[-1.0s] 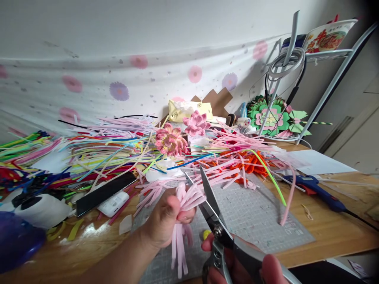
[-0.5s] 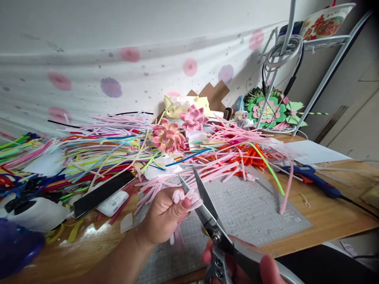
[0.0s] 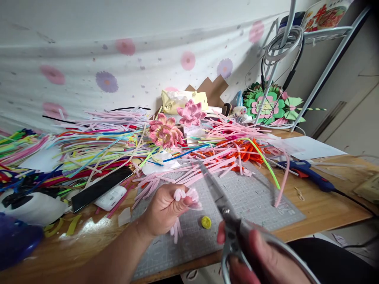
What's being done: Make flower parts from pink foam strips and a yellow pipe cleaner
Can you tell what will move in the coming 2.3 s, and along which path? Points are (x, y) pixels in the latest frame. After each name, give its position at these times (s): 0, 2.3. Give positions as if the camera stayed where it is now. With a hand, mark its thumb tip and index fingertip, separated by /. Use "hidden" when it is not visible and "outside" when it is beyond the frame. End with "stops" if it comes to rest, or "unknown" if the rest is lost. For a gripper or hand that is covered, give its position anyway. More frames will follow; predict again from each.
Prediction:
large metal scissors: (231, 221) (227, 174)
bunch of pink strips: (181, 207) (199, 205)
left hand: (195, 199)/(179, 211) (195, 207)/(200, 200)
right hand: (251, 231)/(219, 250) (223, 182)/(224, 170)

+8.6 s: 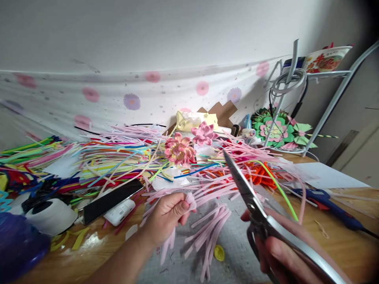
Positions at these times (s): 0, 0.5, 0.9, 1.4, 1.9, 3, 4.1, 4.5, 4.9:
large metal scissors: (258, 215) (300, 185) (252, 168) (241, 169) (229, 169) stops
bunch of pink strips: (175, 223) (174, 215) (171, 209) (171, 206) (190, 193) (212, 218) hidden hidden hidden
single pink strip: hidden hidden hidden hidden hidden hidden (203, 191) (203, 193) (221, 220)
left hand: (187, 201)/(190, 215) (186, 196)/(187, 196) (175, 182)/(180, 191) (166, 175)/(167, 180) (184, 188)/(181, 191) (201, 206)/(203, 208) (205, 206)/(205, 216) (206, 210)/(203, 224) (218, 235)/(217, 249)
right hand: (260, 230)/(239, 216) (293, 185)/(290, 178) (258, 174)/(247, 160) (215, 169)/(212, 164) (203, 211)/(207, 223) (233, 220)/(234, 221) (209, 192)/(214, 198) (209, 194)/(211, 198) (229, 213)/(219, 207)

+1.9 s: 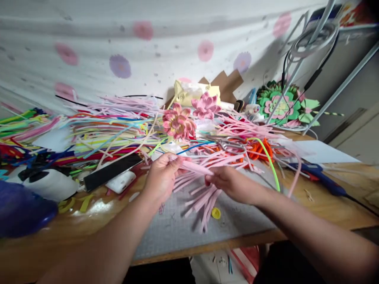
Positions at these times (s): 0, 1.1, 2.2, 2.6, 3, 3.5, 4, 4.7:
bunch of pink strips: (191, 166) (212, 189) hidden hidden hidden hidden hidden hidden
single pink strip: hidden hidden (204, 164) (204, 166) (223, 189) (222, 195) (148, 173) hidden
left hand: (186, 161)/(182, 164) (201, 179)/(203, 181) (206, 178)/(206, 187) (207, 181)/(203, 194) (220, 201)/(217, 213) (217, 200)/(213, 211) (146, 175)/(139, 185) (204, 163)/(202, 169)
right hand: (204, 182)/(207, 193) (231, 191)/(232, 192) (211, 164)/(216, 171) (211, 166)/(213, 170) (232, 182)/(221, 177) (238, 176)/(227, 177) (222, 186)/(219, 187) (220, 177)/(220, 182)

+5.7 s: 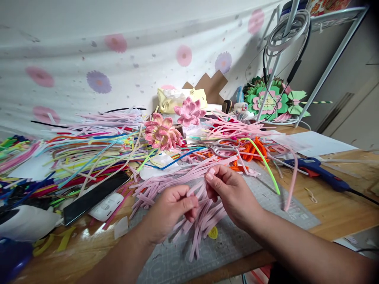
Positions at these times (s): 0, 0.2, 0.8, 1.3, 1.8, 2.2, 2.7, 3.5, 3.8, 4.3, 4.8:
single pink strip: (198, 188) (191, 183) (184, 190) (186, 199) (186, 193) (179, 189) (135, 183) hidden hidden hidden hidden
left hand: (199, 197)/(195, 209) (186, 181)/(186, 192) (178, 187)/(179, 181) (177, 186)/(175, 188) (180, 182)/(176, 186) (172, 177)/(167, 183) (138, 186)/(138, 180) (180, 183)/(184, 180) (184, 187)/(185, 179) (183, 185)/(182, 188) (183, 188)/(183, 191)
right hand: (205, 174)/(209, 182) (202, 183)/(207, 187) (197, 195)/(201, 201) (197, 205)/(202, 212) (189, 204)/(188, 206) (186, 197)/(192, 211) (208, 195)/(206, 199) (202, 182)/(203, 184) (197, 198)/(188, 201) (197, 201)/(194, 188) (200, 191)/(203, 193)

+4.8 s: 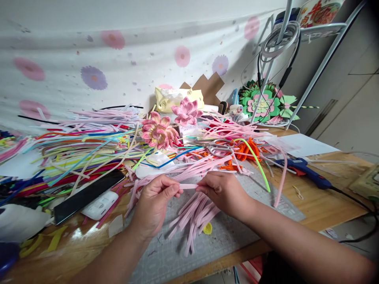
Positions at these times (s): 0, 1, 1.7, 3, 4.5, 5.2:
single pink strip: hidden (208, 178) (200, 181) (192, 180) (132, 194) hidden
left hand: (180, 185)/(179, 189) (208, 183)/(206, 175) (189, 173)/(187, 175) (189, 175)/(185, 182) (129, 191)/(127, 179) (190, 176)/(189, 178)
right hand: (196, 189)/(198, 191) (217, 165)/(221, 166) (208, 174)/(211, 176) (200, 188)/(197, 176) (204, 191)/(201, 193) (204, 192)/(195, 192)

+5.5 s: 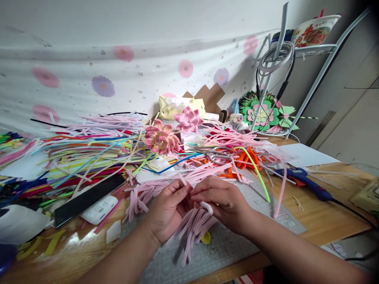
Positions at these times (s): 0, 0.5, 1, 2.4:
single pink strip: (198, 200) (196, 194) (193, 191) (133, 190)
left hand: (191, 186)/(190, 185) (197, 195)/(198, 197) (186, 185)/(185, 190) (138, 183)/(136, 181)
right hand: (199, 203)/(192, 205) (199, 203)/(204, 210) (197, 201)/(196, 189) (201, 193)/(200, 195)

